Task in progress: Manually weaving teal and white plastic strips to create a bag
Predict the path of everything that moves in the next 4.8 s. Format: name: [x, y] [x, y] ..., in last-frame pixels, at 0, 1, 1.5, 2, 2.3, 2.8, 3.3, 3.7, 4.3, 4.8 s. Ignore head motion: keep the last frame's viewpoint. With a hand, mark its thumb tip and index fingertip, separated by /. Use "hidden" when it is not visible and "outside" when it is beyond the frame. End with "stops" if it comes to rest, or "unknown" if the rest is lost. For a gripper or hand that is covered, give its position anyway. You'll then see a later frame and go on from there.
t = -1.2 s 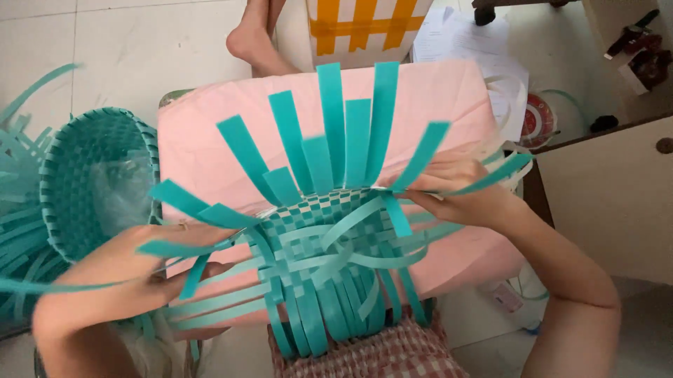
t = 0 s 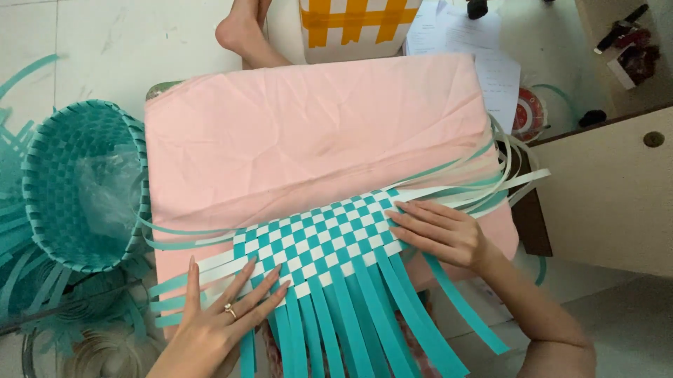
teal and white woven strip panel: [318, 250] [315, 229] [311, 211] [315, 207] [314, 206] [311, 209] [312, 211] stops
left hand: [257, 330]/[286, 284] [225, 209]/[228, 191] [228, 136]/[143, 84] [308, 177]/[303, 142] [213, 127]/[175, 105] [209, 137]/[205, 134] [212, 138]/[210, 144] [207, 143]/[205, 150] [205, 149]/[198, 148] [281, 161]/[253, 127]
right hand: [404, 235]/[395, 228] [392, 163]/[384, 144] [376, 119]/[382, 86] [361, 137]/[353, 105] [362, 137]/[353, 107] [303, 154]/[283, 114] [279, 152]/[268, 121] [280, 161]/[267, 131] [282, 163]/[270, 130] [278, 168]/[271, 119]

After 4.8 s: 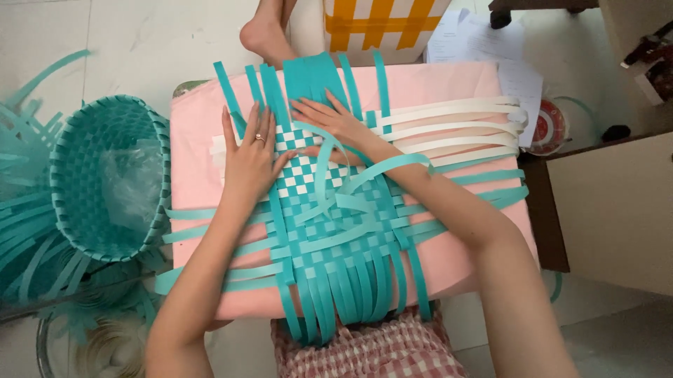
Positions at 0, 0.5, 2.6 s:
left hand: [299, 146]/[274, 113] [295, 147]/[275, 122] [262, 135]/[240, 102]
right hand: [295, 154]/[291, 106] [309, 125]/[283, 109] outside

